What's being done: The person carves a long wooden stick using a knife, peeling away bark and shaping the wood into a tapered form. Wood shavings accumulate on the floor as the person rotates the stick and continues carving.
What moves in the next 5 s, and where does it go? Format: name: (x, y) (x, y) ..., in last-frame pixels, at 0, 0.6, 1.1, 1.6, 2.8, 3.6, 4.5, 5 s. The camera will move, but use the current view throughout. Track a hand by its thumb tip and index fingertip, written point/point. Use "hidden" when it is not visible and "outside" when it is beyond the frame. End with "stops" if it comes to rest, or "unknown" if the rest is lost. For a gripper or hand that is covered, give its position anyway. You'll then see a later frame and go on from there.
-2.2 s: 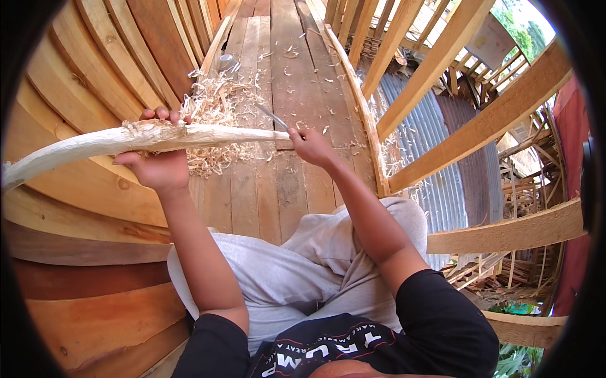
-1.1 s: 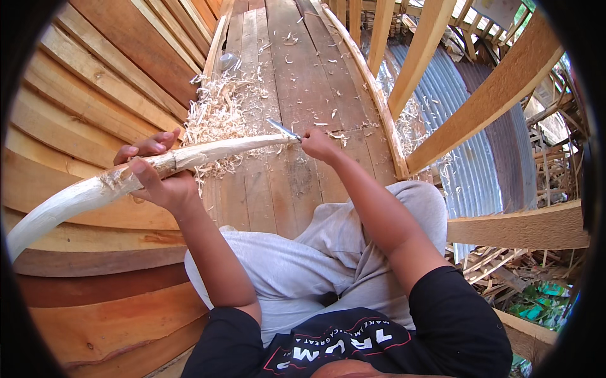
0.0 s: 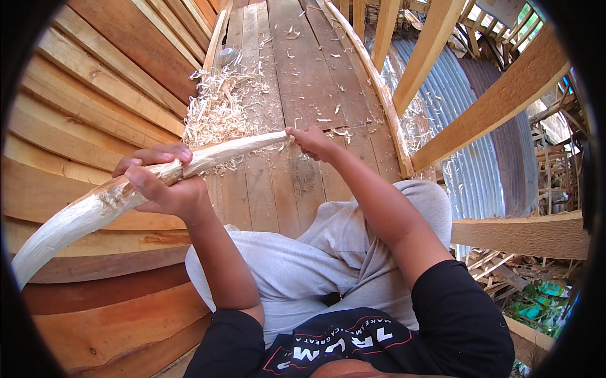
long peeled wooden stick: (134, 186) (128, 194) (138, 205) (157, 208) (111, 232) (109, 223) stops
metal carving knife: (290, 133) (293, 114) (302, 104) (310, 100) (342, 99) (360, 124) (350, 113) (350, 113)
left hand: (129, 166)/(139, 161) (114, 178)/(138, 175) (109, 196)/(135, 190) (115, 214)/(137, 195) (76, 235)/(105, 223) (73, 228)/(96, 216) (76, 225)/(93, 210) (78, 221)/(93, 210)
right hand: (290, 129)/(300, 145) (299, 115)/(308, 132) (306, 105)/(311, 125) (309, 103)/(311, 122) (343, 105)/(343, 106) (335, 133)/(341, 129) (336, 123)/(334, 109) (334, 147)/(324, 130)

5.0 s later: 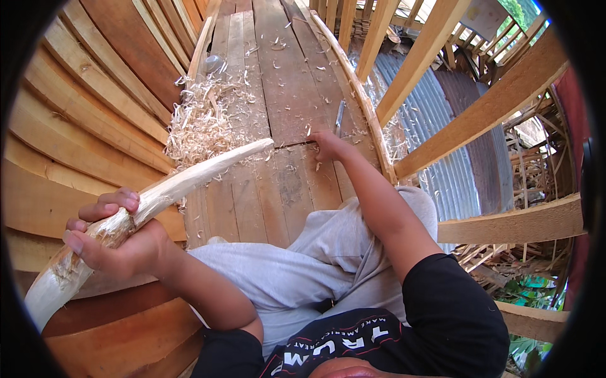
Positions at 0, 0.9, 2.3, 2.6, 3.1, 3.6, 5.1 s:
long peeled wooden stick: (108, 231) (99, 245) (106, 233) (100, 238) (97, 243) (93, 242) (126, 190)
left hand: (69, 232)/(84, 219) (60, 249)/(79, 234) (66, 233)/(81, 219) (60, 241)/(75, 225) (60, 242)/(74, 235) (58, 245)/(72, 236) (133, 158)/(135, 155)
right hand: (317, 158)/(308, 141) (326, 135)/(326, 131) (330, 118)/(332, 112) (295, 164)/(281, 150) (295, 167)/(293, 167) (277, 152)/(281, 151) (338, 139)/(342, 139)

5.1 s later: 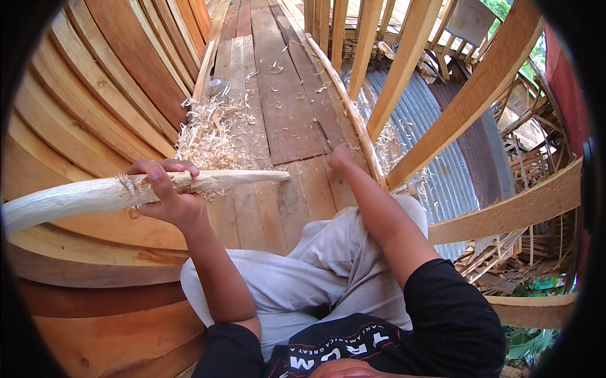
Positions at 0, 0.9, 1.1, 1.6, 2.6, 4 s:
long peeled wooden stick: (142, 188) (136, 178) (137, 172) (144, 174) (134, 186) (149, 198)
metal carving knife: (329, 144) (270, 175) (276, 173) (276, 173) (245, 177) (275, 174)
left hand: (151, 161)/(150, 161) (160, 172)/(154, 151) (157, 163)/(165, 150) (168, 149)/(177, 160) (161, 159)/(172, 172) (175, 169)/(184, 182)
right hand: (331, 156)/(335, 156) (274, 178)/(279, 190) (280, 172)/(284, 188) (281, 176)/(284, 182) (259, 172)/(262, 183) (275, 176)/(280, 181)

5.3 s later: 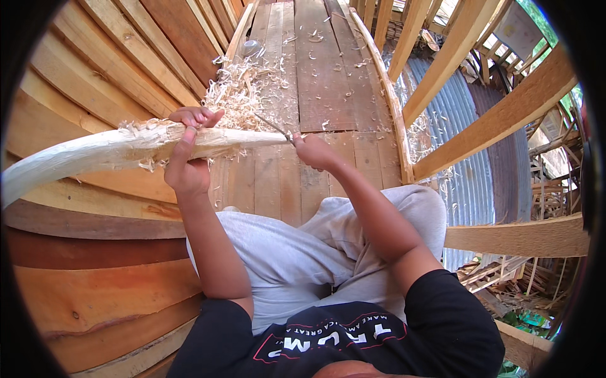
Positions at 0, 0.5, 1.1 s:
long peeled wooden stick: (156, 142) (147, 152) (159, 153)
metal carving knife: (283, 132) (287, 138) (277, 146)
left hand: (189, 129)/(188, 119) (176, 142)/(180, 136) (193, 148)/(193, 138)

